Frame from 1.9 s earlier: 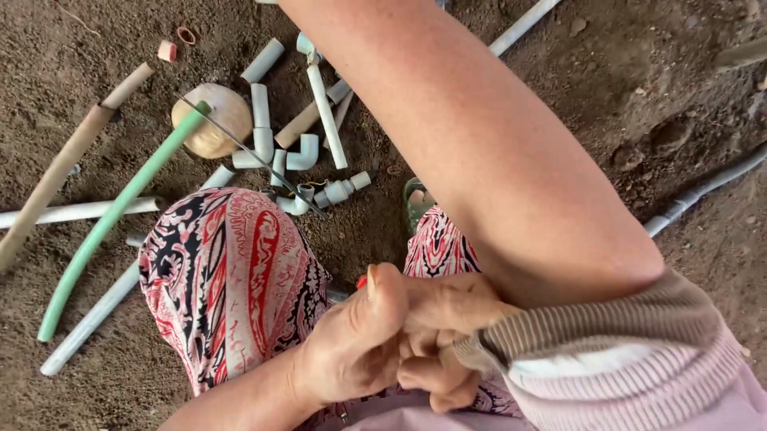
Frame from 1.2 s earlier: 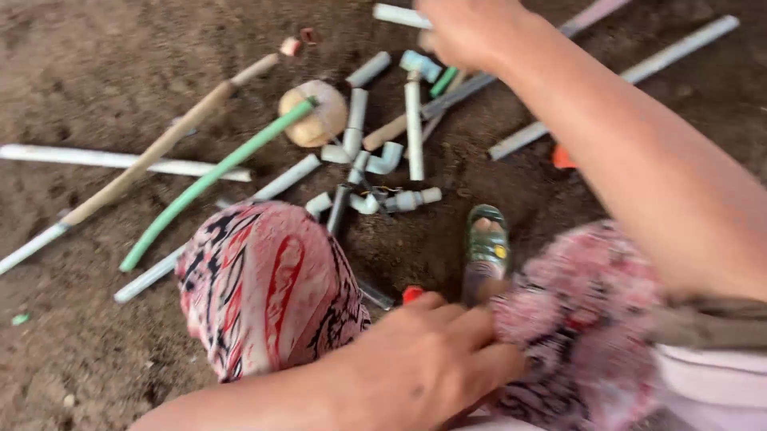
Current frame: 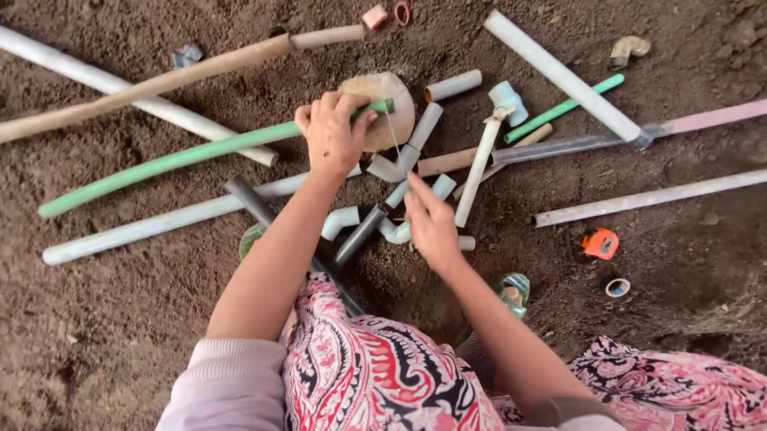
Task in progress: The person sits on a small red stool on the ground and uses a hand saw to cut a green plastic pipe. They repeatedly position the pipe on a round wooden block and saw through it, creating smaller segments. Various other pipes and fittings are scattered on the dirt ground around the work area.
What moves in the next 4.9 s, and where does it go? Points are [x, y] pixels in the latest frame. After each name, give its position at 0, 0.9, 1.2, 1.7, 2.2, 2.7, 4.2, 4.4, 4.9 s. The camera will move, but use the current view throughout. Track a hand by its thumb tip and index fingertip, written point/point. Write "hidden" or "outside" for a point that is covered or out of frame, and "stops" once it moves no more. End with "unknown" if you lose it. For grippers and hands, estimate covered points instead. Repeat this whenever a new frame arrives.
long green plastic pipe: [213, 150] [203, 158] [204, 151] [203, 144] [203, 152] [200, 153] [200, 157] [192, 153] [193, 154]
thin hand saw: [398, 148] [372, 94] [370, 92] [381, 142] [362, 97] [388, 147] [363, 92] [364, 104] [385, 155]
right hand: [412, 193]/[410, 175] [393, 138]/[399, 121] [390, 152]/[393, 129] [399, 189]/[407, 167] [387, 147]/[398, 124] [412, 193]/[412, 175] [394, 143]/[396, 124] [393, 142]/[397, 122] [414, 204]/[414, 184]

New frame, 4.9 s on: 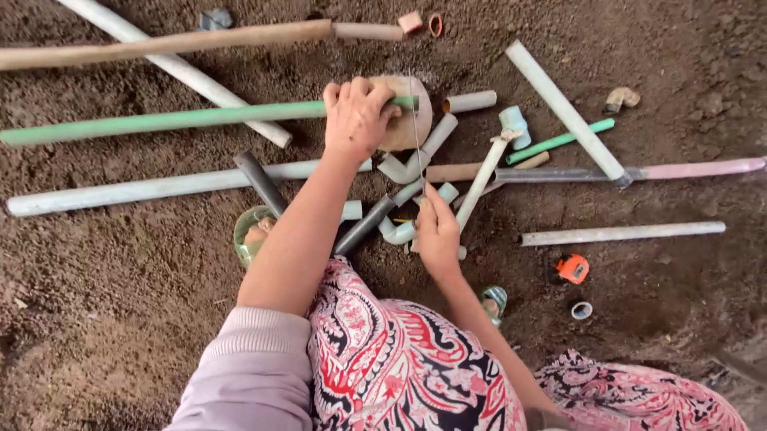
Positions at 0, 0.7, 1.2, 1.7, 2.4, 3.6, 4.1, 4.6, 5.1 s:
long green plastic pipe: [210, 116] [211, 118] [209, 116] [214, 119] [212, 122] [211, 113] [212, 116] [207, 115] [249, 136]
thin hand saw: [418, 148] [408, 81] [419, 138] [410, 96] [406, 75] [406, 84] [417, 139] [413, 109] [452, 178]
left hand: [398, 109]/[385, 101] [397, 110]/[387, 97] [396, 105]/[387, 94] [396, 110]/[387, 95] [395, 109]/[385, 96] [394, 110]/[384, 96] [392, 103]/[385, 98] [397, 108]/[386, 94] [409, 112]/[403, 93]
right hand: [426, 202]/[426, 183] [416, 143]/[420, 127] [427, 195]/[429, 176] [418, 151]/[422, 136] [413, 132]/[419, 119] [417, 141]/[420, 131] [421, 186]/[424, 171] [418, 161]/[422, 150] [460, 235]/[457, 218]

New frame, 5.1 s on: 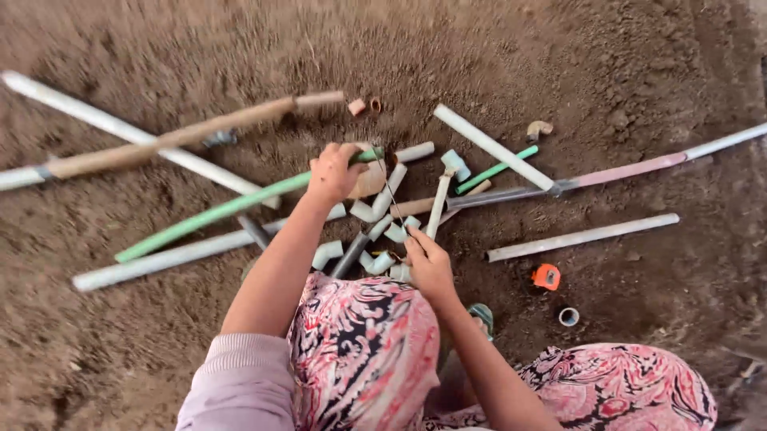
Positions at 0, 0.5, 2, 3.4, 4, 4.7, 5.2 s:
long green plastic pipe: [248, 200] [238, 127] [176, 210] [139, 195] [212, 159] [186, 175] [167, 192]
thin hand saw: [393, 201] [476, 177] [474, 172] [445, 196] [462, 148] [491, 140] [466, 162]
left hand: [362, 166]/[356, 154] [450, 66]/[432, 71] [450, 111]/[424, 123] [418, 103]/[392, 115] [448, 98]/[426, 112] [473, 124]/[445, 138] [436, 95]/[410, 115]
right hand: [406, 241]/[407, 232] [495, 265]/[487, 231] [487, 224]/[476, 194] [464, 233]/[454, 213] [471, 213]/[464, 222] [500, 223]/[493, 195] [489, 239]/[478, 214]

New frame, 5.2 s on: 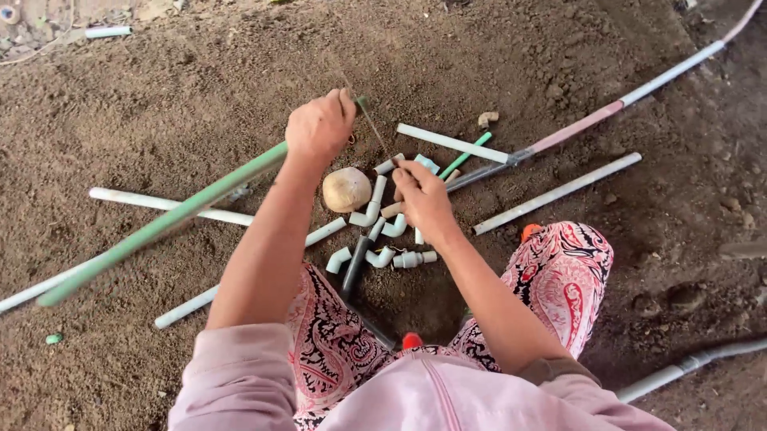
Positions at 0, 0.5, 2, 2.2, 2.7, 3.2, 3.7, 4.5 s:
long green plastic pipe: [206, 195] [259, 172] [218, 201] [217, 205] [223, 194] [237, 214] [258, 230] [256, 226]
thin hand saw: [375, 129] [380, 130] [393, 153] [389, 141] [394, 140] [351, 169] [347, 173] [347, 174]
left hand: [351, 98]/[342, 117] [369, 118]/[360, 107] [363, 121]/[354, 118] [379, 138]/[370, 133] [385, 147]/[373, 147] [347, 177]/[343, 175] [349, 185]/[340, 177] [341, 176]/[334, 175]
right hand: [402, 171]/[401, 164] [409, 177]/[409, 163] [414, 190]/[412, 181] [408, 175]/[406, 167] [408, 183]/[408, 168] [366, 195]/[366, 187] stops

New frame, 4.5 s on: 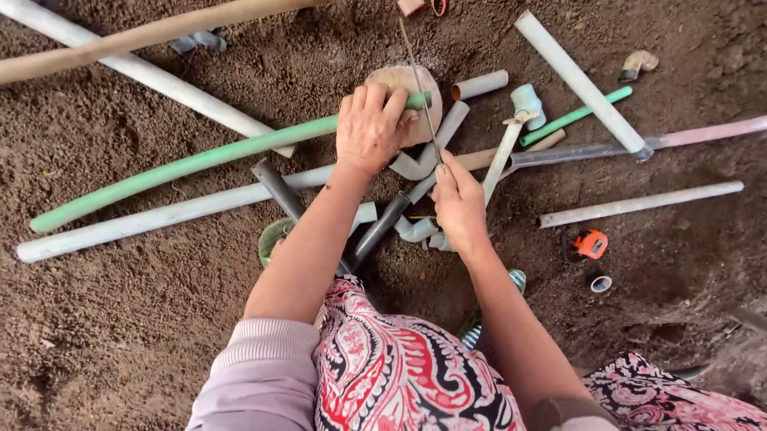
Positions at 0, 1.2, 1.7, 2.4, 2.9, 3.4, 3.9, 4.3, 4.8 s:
thin hand saw: [425, 105] [433, 138] [417, 79] [419, 88] [435, 152] [415, 78] [438, 161] [416, 82] [436, 156]
left hand: [416, 108]/[398, 95] [401, 121]/[365, 115] stops
right hand: [442, 169]/[442, 150] [445, 195]/[445, 173] [431, 132]/[436, 112] [437, 152]/[441, 133] [447, 214]/[448, 192] [431, 136]/[435, 116] [449, 224]/[450, 203] [430, 137]/[436, 117] [448, 215]/[449, 194]

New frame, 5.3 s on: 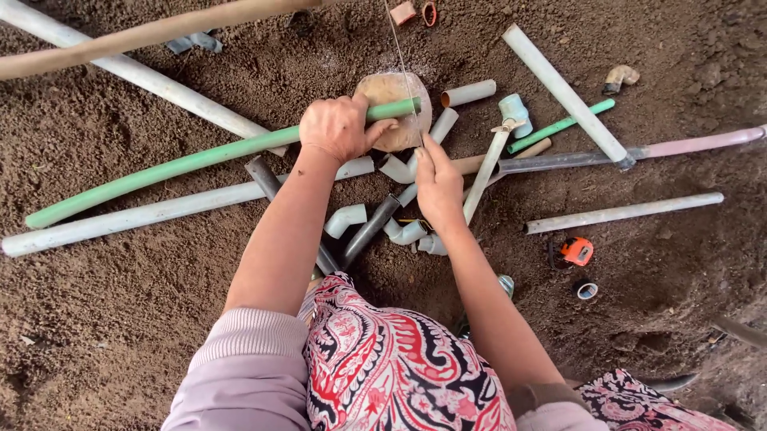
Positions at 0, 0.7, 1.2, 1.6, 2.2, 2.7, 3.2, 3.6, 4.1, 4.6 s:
long green plastic pipe: [222, 152] [223, 156] [228, 155] [236, 154] [260, 160] [254, 140] [251, 140] [253, 143] [248, 139] [245, 137]
thin hand saw: [409, 89] [406, 85] [424, 151] [427, 158] [432, 154] [434, 165] [441, 163] [435, 99] [440, 168] [434, 89]
left hand: [390, 126]/[359, 113] [391, 124]/[355, 116] [391, 122]/[356, 117] [385, 128]/[357, 107] [368, 115]/[357, 88] [405, 112]/[393, 102] stops
right hand: [423, 153]/[427, 134] [420, 145]/[425, 124] [436, 206]/[437, 188] [433, 207]/[435, 188] [444, 211]/[442, 193] [447, 232]/[442, 208] [451, 235]/[447, 211] [442, 164]/[443, 142] [451, 242]/[449, 217] [438, 164]/[440, 139]

